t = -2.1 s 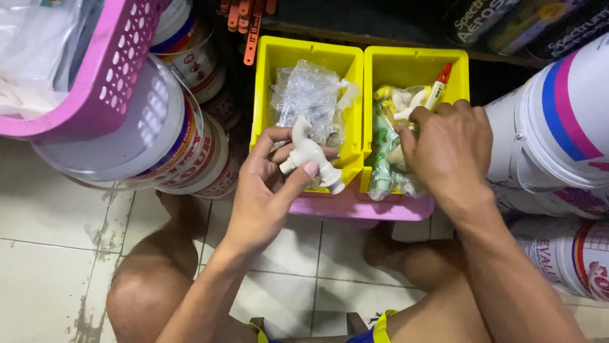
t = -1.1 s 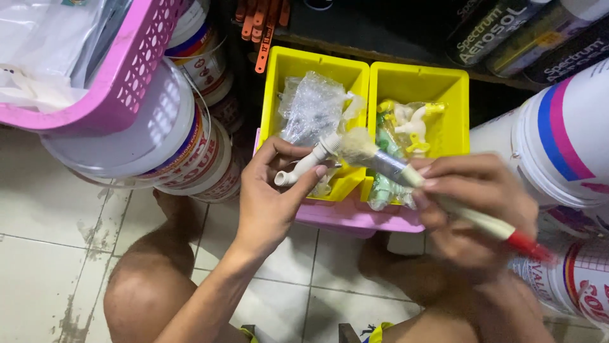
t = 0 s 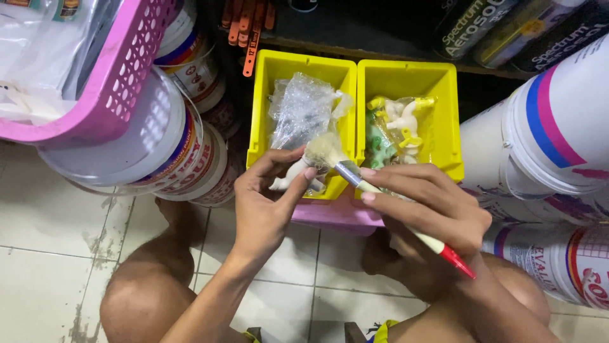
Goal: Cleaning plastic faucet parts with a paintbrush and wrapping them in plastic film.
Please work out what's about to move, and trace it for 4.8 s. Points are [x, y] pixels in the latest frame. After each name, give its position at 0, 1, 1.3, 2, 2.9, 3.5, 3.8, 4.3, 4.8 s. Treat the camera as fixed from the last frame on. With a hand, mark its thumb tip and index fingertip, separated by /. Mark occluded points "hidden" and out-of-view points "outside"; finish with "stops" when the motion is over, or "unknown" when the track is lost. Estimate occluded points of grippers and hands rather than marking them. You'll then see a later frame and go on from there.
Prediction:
white plastic faucet: [299, 170] [296, 160] [310, 164] [308, 157] [310, 152] [315, 159] [317, 162] [307, 157] [310, 161]
paintbrush with red-tipped cream handle: [390, 203] [387, 189] [381, 202] [406, 191] [395, 178] [388, 198] [398, 207] [392, 192] [408, 195]
left hand: [312, 171]/[307, 156] [299, 162]/[297, 149] [305, 163]/[311, 148] [323, 179]/[314, 147] [321, 174]/[307, 135] [322, 180]/[318, 139] [322, 180]/[319, 143] [312, 170]/[308, 143] [307, 168]/[316, 152]
right hand: [374, 208]/[360, 195] [371, 209]/[363, 184] [353, 229]/[358, 198] [392, 200]/[381, 182] [386, 182]/[372, 171] [384, 206]/[368, 194] [386, 213]/[374, 204] [386, 195]/[367, 188] [398, 194]/[382, 187]

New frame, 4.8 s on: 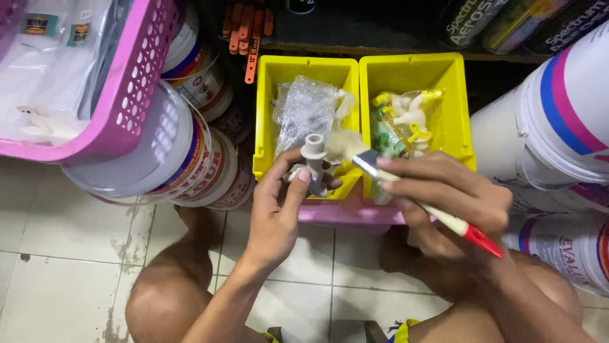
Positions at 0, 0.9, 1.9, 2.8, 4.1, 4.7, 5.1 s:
paintbrush with red-tipped cream handle: [411, 193] [401, 204] [412, 200] [407, 214] [390, 195] [391, 203] [396, 211]
left hand: [310, 171]/[318, 154] [314, 175]/[335, 162] [315, 172]/[320, 160] [319, 178]/[323, 163] [323, 188]/[306, 155] [308, 193]/[308, 170] [315, 180]/[319, 159]
right hand: [400, 193]/[384, 187] [399, 218]/[375, 207] [404, 205]/[384, 199] [399, 227]/[378, 213] [391, 206]/[366, 195] [379, 210]/[366, 202] [394, 221]/[376, 209]

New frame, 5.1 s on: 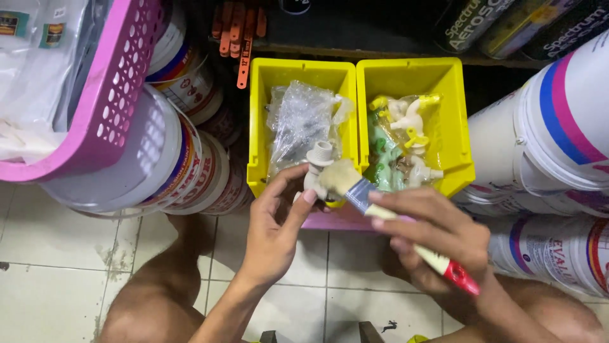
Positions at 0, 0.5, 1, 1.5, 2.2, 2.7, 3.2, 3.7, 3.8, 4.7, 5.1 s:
white plastic faucet: [317, 170] [320, 168] [319, 172] [325, 172] [323, 164] [327, 168] [334, 170] [337, 174] [328, 173] [327, 171] [324, 165]
paintbrush with red-tipped cream handle: [397, 225] [392, 224] [412, 230] [413, 201] [403, 228] [433, 190] [421, 216] [420, 213] [413, 218] [413, 222] [398, 244]
left hand: [311, 191]/[314, 167] [316, 193]/[321, 169] [316, 193]/[319, 169] [339, 200]/[324, 161] [338, 198]/[320, 158] [336, 201]/[321, 163] [340, 210]/[328, 158] [352, 206]/[331, 148] [336, 196]/[319, 152] [334, 195]/[313, 147] [326, 196]/[308, 143]
right hand: [395, 235]/[376, 223] [389, 227]/[373, 220] [415, 241]/[392, 230] [404, 211]/[389, 200] [401, 228]/[381, 225] [428, 195]/[410, 186] [426, 226]/[398, 226] [422, 223]/[397, 217] [416, 230]/[390, 220] [410, 231]/[393, 215] [384, 253]/[377, 234]

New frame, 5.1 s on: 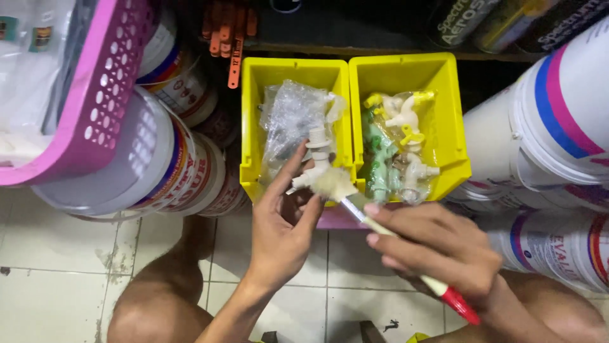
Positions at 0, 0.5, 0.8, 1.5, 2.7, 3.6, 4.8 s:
white plastic faucet: [318, 164] [315, 159] [307, 160] [296, 157] [317, 177] [322, 185] [307, 166]
paintbrush with red-tipped cream handle: [393, 243] [383, 241] [377, 255] [361, 240] [405, 216] [400, 244] [396, 244]
left hand: [321, 195]/[302, 142] [304, 181]/[302, 142] [293, 178]/[288, 140] [287, 174]/[282, 139] [317, 188]/[312, 184] [317, 193]/[325, 171] [311, 180]/[313, 150]
right hand: [379, 253]/[371, 234] [371, 249]/[364, 233] [358, 270]/[355, 254] [347, 254]/[343, 240] [396, 226]/[377, 221] [383, 248]/[380, 261] [384, 253]/[366, 242]

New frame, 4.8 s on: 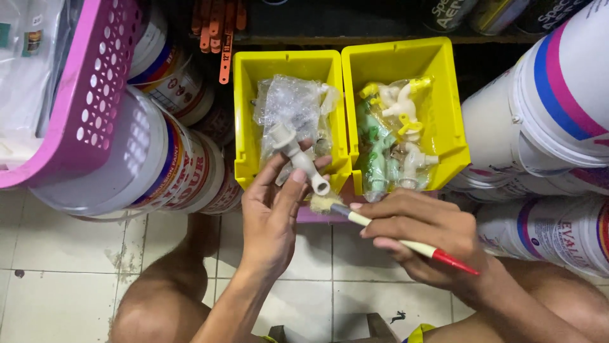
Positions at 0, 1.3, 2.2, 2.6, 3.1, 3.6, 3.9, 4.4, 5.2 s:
white plastic faucet: [299, 159] [314, 168] [334, 178] [334, 181] [335, 184] [315, 175] [299, 166] [255, 168] [280, 190]
paintbrush with red-tipped cream handle: [390, 234] [426, 211] [443, 219] [456, 202] [446, 203] [423, 221] [392, 250] [355, 229] [411, 168]
left hand: [303, 173]/[305, 143] [318, 187]/[328, 148] [334, 197]/[350, 185] [335, 196]/[351, 185] [337, 198]/[351, 206] [320, 190]/[334, 169] [303, 185]/[310, 153] [256, 178]/[268, 154] [275, 203]/[301, 182]
right hand: [378, 244]/[360, 233] [425, 219]/[396, 214] [443, 226]/[412, 219] [459, 194]/[423, 201] [448, 200]/[415, 209] [420, 225]/[392, 218] [377, 256]/[366, 245] [332, 235]/[333, 218] [432, 173]/[407, 175]

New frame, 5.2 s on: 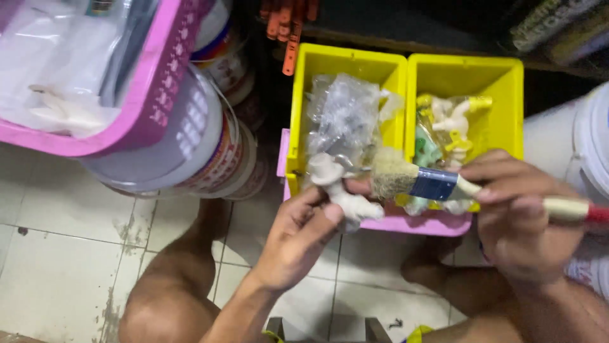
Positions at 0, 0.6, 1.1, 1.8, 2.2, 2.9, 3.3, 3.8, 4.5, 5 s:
white plastic faucet: [341, 193] [348, 207] [397, 181] [400, 196] [399, 190] [396, 198] [387, 193] [364, 179] [377, 190] [376, 191]
paintbrush with red-tipped cream handle: [490, 192] [442, 234] [571, 247] [512, 260] [487, 252] [496, 258] [500, 243] [452, 265] [446, 276] [457, 293]
left hand: [338, 207]/[360, 187] [342, 215]/[360, 196] [396, 188]/[404, 192] [391, 191]/[416, 188] [392, 188]/[412, 184] [390, 193]/[412, 180] [384, 190]/[408, 172] [356, 181]/[388, 180] [350, 184]/[418, 182] [351, 179]/[418, 184]
right hand: [521, 203]/[479, 197] [470, 233]/[446, 239] [448, 261]/outside [528, 287]/[488, 265] [475, 272]/[459, 245] [513, 277]/[474, 262] [484, 250]/[471, 236] [459, 258]/[429, 266] [464, 291]/[428, 284] [448, 310]/[433, 299]

